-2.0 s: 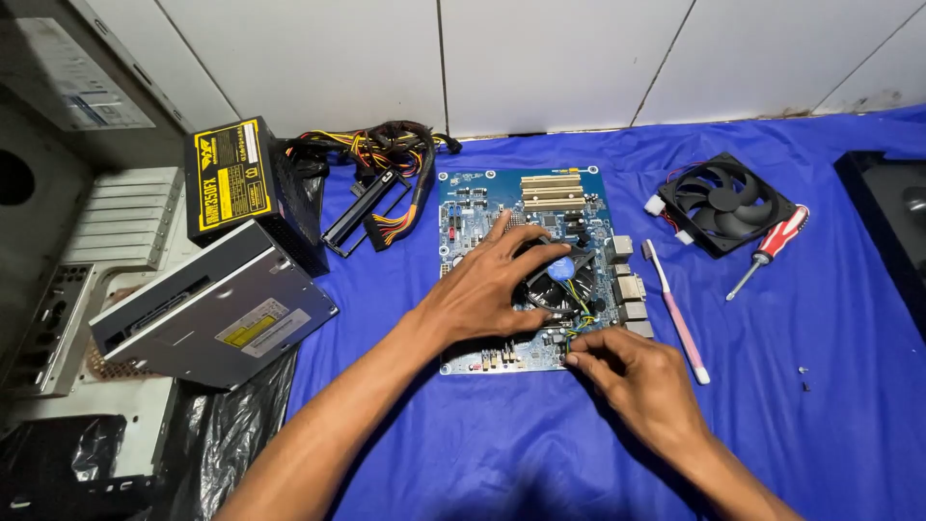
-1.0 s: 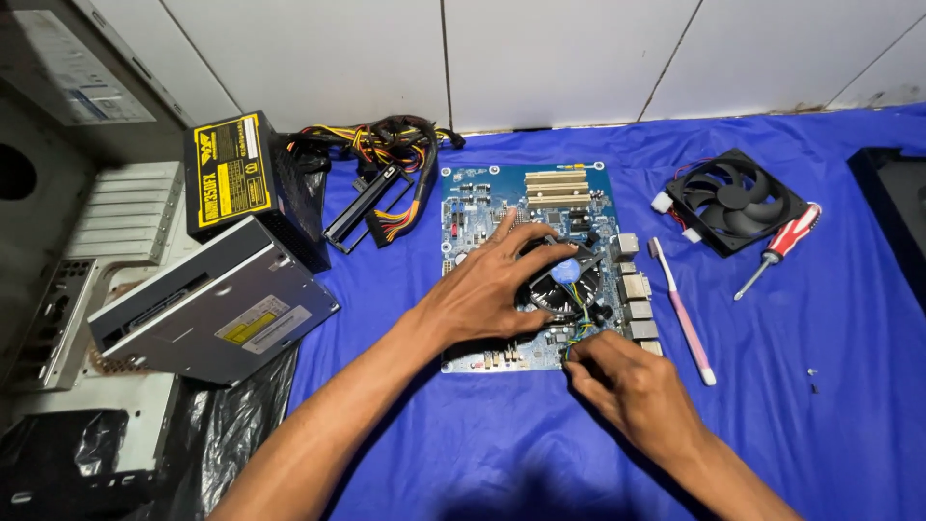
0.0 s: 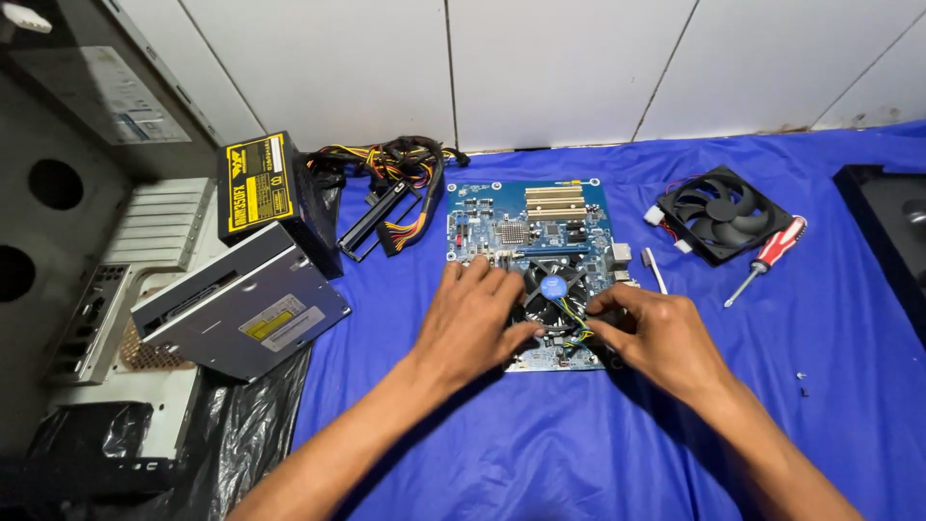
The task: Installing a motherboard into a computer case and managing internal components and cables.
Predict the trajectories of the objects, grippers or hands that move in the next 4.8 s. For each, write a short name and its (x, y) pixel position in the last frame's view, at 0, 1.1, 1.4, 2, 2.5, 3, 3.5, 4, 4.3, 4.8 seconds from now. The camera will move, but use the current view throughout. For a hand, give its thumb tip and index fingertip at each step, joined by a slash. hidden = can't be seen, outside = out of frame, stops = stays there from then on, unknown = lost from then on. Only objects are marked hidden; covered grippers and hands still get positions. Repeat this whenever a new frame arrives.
left hand: (536, 333)/(518, 303) (534, 329)/(520, 323) (537, 331)/(519, 321) (523, 328)/(523, 325) (525, 327)/(518, 322) (530, 338)/(516, 324) (550, 346)/(575, 260) (555, 354)/(573, 266) (552, 340)/(562, 245) (516, 269)/(517, 270)
right hand: (588, 331)/(589, 316) (596, 330)/(593, 327) (595, 329)/(598, 327) (593, 332)/(603, 328) (593, 332)/(597, 329) (592, 337)/(595, 324) (583, 331)/(598, 320) (583, 335)/(589, 334) (601, 314)/(599, 305) (587, 265)/(570, 264)

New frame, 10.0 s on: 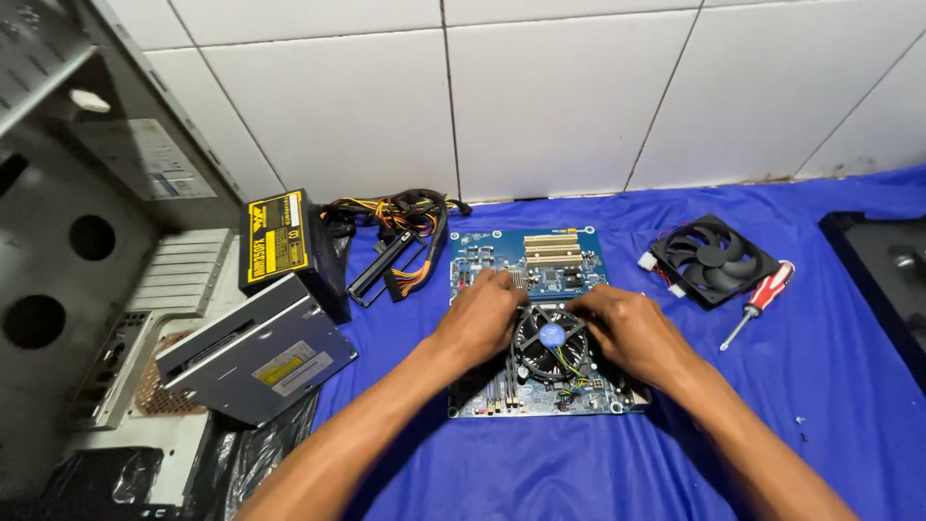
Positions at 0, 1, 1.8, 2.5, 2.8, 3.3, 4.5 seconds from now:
left hand: (505, 316)/(521, 309) (529, 325)/(528, 317) (513, 328)/(535, 308) (508, 327)/(523, 308) (509, 327)/(522, 309) (510, 326)/(524, 309) (493, 318)/(504, 295)
right hand: (584, 321)/(569, 312) (589, 317)/(581, 320) (585, 315)/(572, 318) (587, 318)/(571, 316) (581, 313)/(575, 314) (593, 327)/(574, 320) (626, 302)/(631, 287)

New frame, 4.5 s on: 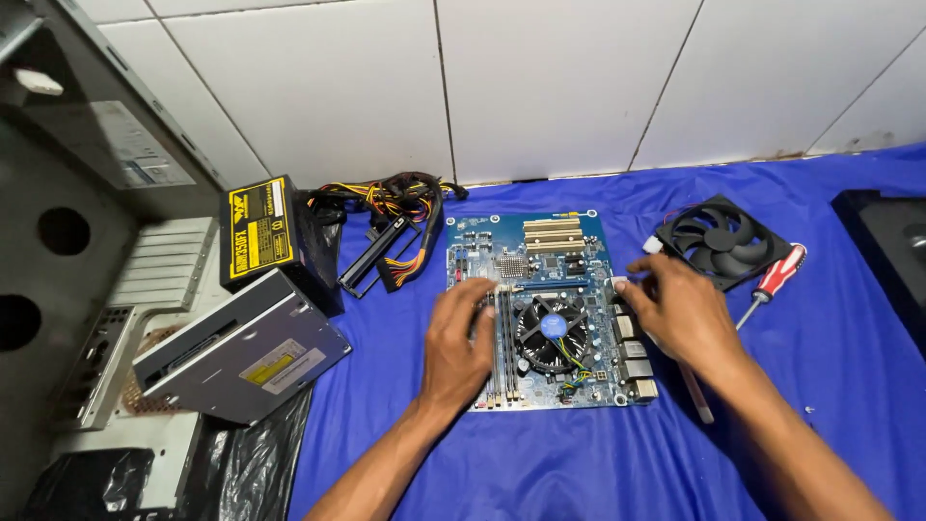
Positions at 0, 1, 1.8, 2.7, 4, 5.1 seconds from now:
blue motherboard with CPU cooler: (535, 305) (545, 301) (551, 299) (548, 335) (895, 356) outside
left hand: (485, 308)/(496, 283) (456, 310)/(464, 293) (470, 320)/(462, 302) unknown
right hand: (624, 287)/(630, 271) (633, 298)/(639, 287) (641, 301)/(644, 283) (651, 326)/(663, 334) outside unknown

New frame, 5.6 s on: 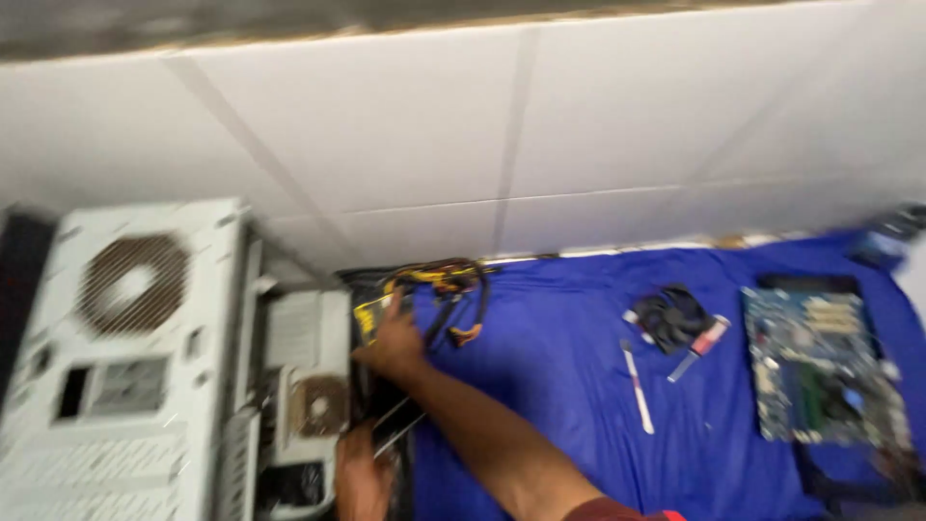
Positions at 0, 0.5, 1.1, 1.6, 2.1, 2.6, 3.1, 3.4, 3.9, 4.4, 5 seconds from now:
black and yellow power supply with cables: (382, 321) (585, 330) (782, 235) (791, 233) (780, 239) stops
silver DVD drive: (394, 428) (508, 439) (707, 248) (733, 251) (704, 301) (697, 296) stops
black drive bay bezel: (441, 321) (441, 321) (441, 321) (441, 321) (452, 331) (546, 327) (812, 347) (828, 330) hidden hidden hidden
open grey computer case: (174, 376) (174, 376) (174, 376) (174, 376) (174, 376) (174, 376) (174, 376) (174, 376) (178, 424) (204, 394) (178, 395)
left hand: (383, 460)/(373, 419) (491, 443)/(494, 429) (710, 259)/(723, 228) (731, 259)/(747, 219) (502, 319)/(485, 293) (575, 344)/(561, 331) (728, 428)/(720, 391) (572, 441)/(555, 417) outside (10, 514)/outside outside
right hand: (350, 356)/(401, 289) (619, 367)/(585, 274) (818, 263)/(794, 201) (813, 251)/(812, 208) (720, 346)/(720, 294) (693, 365)/(693, 336) (821, 348)/(837, 328) (829, 339)/(850, 319) (388, 409)/(376, 407) (347, 395)/(364, 388) (343, 382)/(351, 376)

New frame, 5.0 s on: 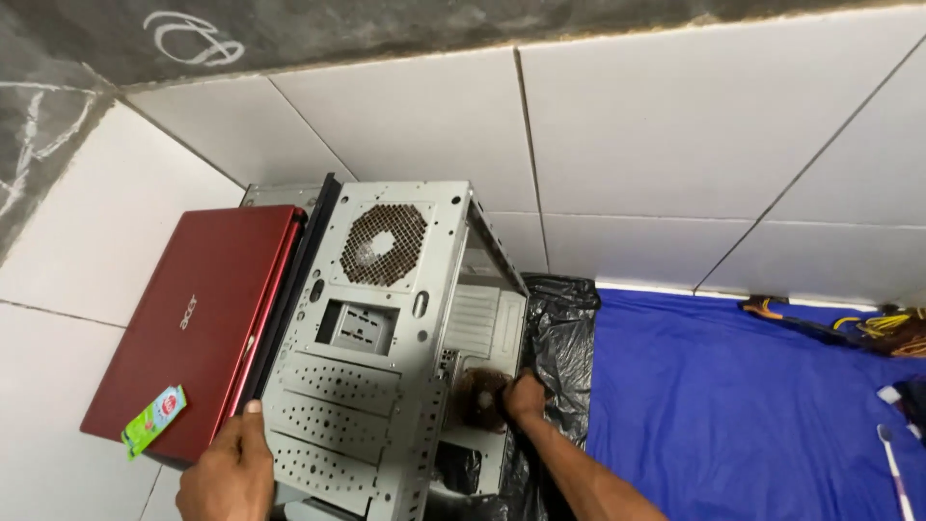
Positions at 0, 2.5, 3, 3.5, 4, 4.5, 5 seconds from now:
open grey computer case: (391, 355) (706, 422) (747, 414) (735, 402) stops
left hand: (250, 403)/(266, 441) (602, 455)/(580, 442) unknown
right hand: (512, 382)/(519, 378) outside outside outside outside outside outside

